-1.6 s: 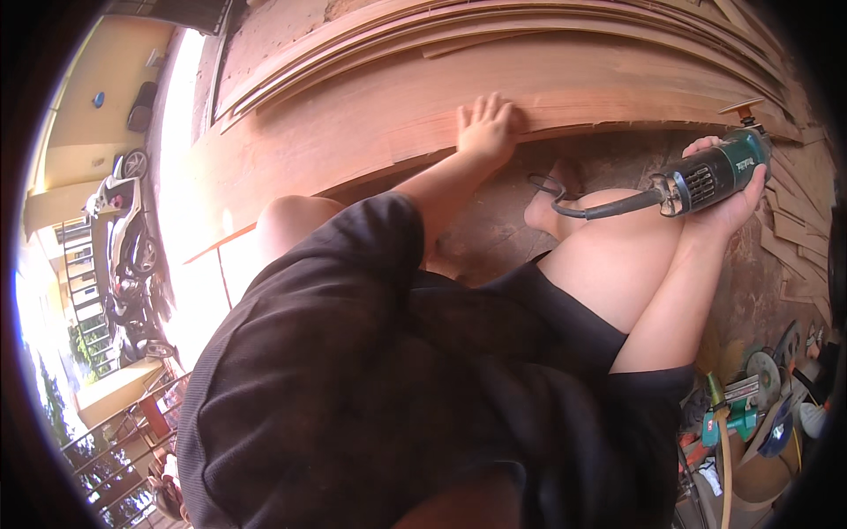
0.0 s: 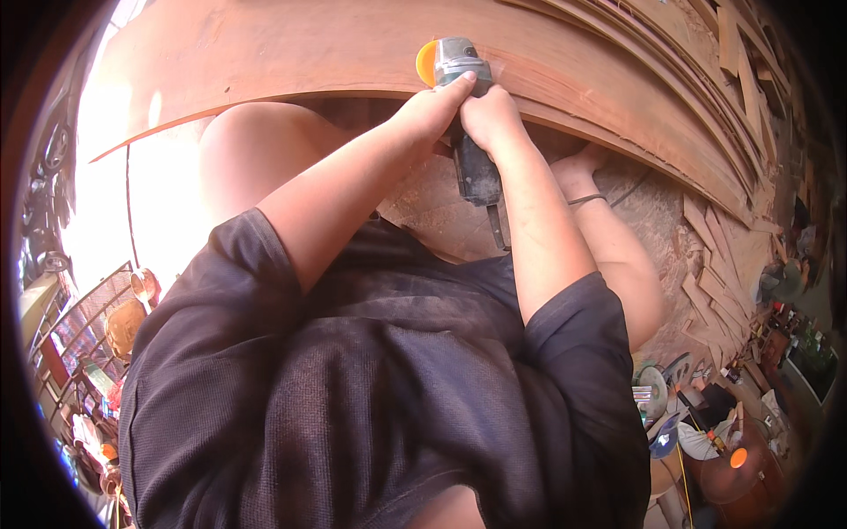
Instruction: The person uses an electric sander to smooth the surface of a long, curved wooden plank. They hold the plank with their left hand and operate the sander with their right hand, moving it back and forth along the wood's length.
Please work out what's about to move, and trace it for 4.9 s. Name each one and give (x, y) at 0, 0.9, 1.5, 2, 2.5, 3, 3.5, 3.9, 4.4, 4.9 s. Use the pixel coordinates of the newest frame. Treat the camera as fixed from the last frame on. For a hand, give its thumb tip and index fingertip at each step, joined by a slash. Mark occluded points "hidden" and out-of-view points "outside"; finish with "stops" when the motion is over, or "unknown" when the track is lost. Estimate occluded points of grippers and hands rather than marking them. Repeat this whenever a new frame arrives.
green and grey electric sander with orange disc: (468, 122) (478, 125) (466, 123) (531, 143) (519, 133) (463, 98) (543, 120) (475, 96) (544, 130) (526, 131)
left hand: (476, 75)/(471, 99) (485, 80)/(484, 108) (475, 81)/(466, 107) (547, 104)/(529, 121) (527, 94)/(517, 118) (465, 52)/(464, 77) (560, 77)/(535, 99) (474, 55)/(473, 84) (559, 92)/(536, 115) (534, 98)/(520, 125)
right hand: (460, 90)/(480, 96) (469, 98)/(483, 109) (459, 99)/(475, 107) (526, 110)/(527, 123) (510, 106)/(518, 119) (460, 74)/(474, 86) (537, 84)/(533, 102) (470, 74)/(483, 85) (536, 95)/(534, 111) (509, 108)/(519, 116)

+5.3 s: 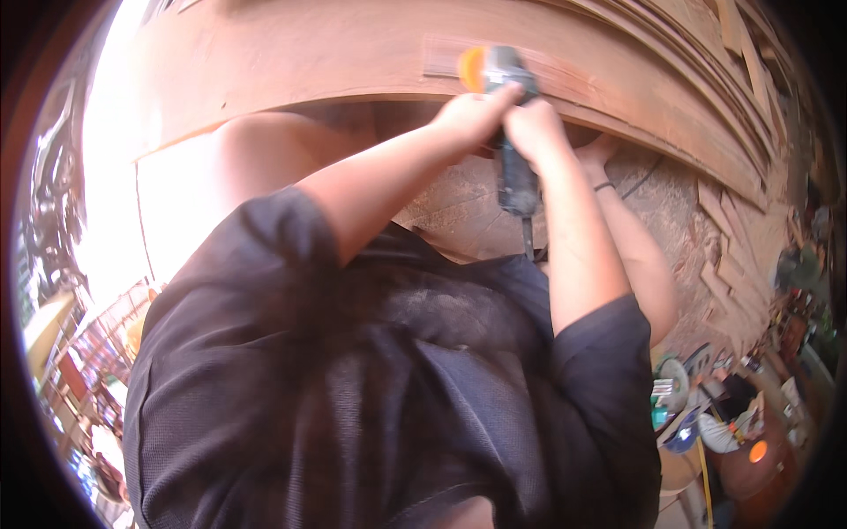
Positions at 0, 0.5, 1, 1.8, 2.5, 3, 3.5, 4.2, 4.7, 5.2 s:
green and grey electric sander with orange disc: (511, 124) (581, 138) (583, 119) (620, 136) (633, 148) (532, 123) (635, 163) (618, 164) (554, 119) (642, 156)
left hand: (517, 87)/(505, 115) (592, 103)/(569, 128) (595, 83)/(571, 108) (642, 105)/(612, 121) (654, 113)/(627, 131) (536, 87)/(530, 118) (660, 135)/(628, 147) (634, 133)/(614, 162) (564, 81)/(548, 108) (670, 129)/(642, 142)
right hand: (498, 95)/(506, 108) (570, 111)/(570, 121) (577, 96)/(574, 110) (619, 110)/(610, 120) (630, 117)/(620, 128) (530, 109)/(538, 112) (636, 133)/(626, 143) (614, 140)/(614, 148) (555, 99)/(559, 111) (644, 126)/(632, 138)

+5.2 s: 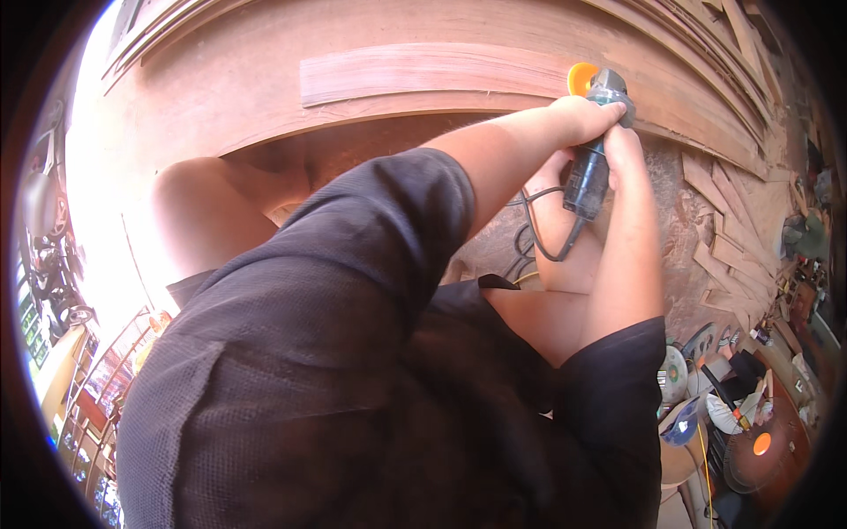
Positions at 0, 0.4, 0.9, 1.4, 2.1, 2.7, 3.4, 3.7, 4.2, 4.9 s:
green and grey electric sander with orange disc: (596, 143) (438, 119) (603, 164) (432, 130) (587, 185) (462, 135) (408, 130) (452, 134) (349, 130) (302, 130)
long narrow pinkish wooden plank: (529, 74) (529, 74) (529, 74) (529, 74) (515, 77) (378, 72) (366, 70) stops
left hand: (625, 106)/(595, 125) (426, 80)/(441, 107) (630, 131)/(601, 150) (428, 100)/(432, 116) (357, 97)/(353, 62) (239, 96)/(225, 77) (396, 81)/(418, 106) (460, 81)/(462, 100) (318, 87)/(357, 105) (266, 93)/(309, 96)
right hand: (594, 106)/(586, 121) (436, 104)/(455, 111) (601, 129)/(593, 140) (427, 111)/(450, 116) (608, 158)/(593, 149) (436, 104)/(467, 112) (389, 101)/(420, 107) (430, 88)/(445, 109) (323, 109)/(365, 98) (281, 111)/(321, 102)

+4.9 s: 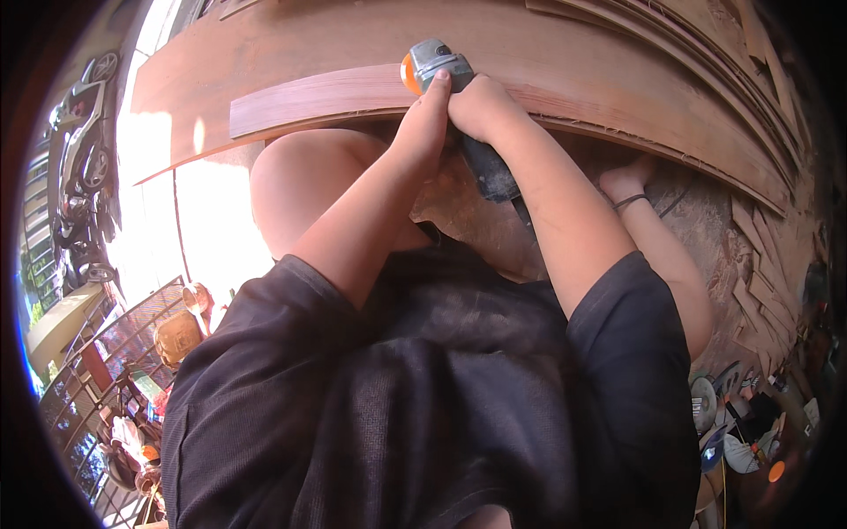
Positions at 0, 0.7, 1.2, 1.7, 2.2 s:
green and grey electric sander with orange disc: (463, 119) (521, 135) (578, 144) (466, 132) (608, 170)
left hand: (447, 73)/(469, 91) (515, 89)/(521, 118) (582, 102)/(571, 128) (451, 89)/(473, 110) (623, 131)/(603, 152)
right hand: (448, 95)/(475, 100) (499, 105)/(519, 119) (559, 110)/(565, 124) (462, 110)/(480, 112) (600, 136)/(597, 151)

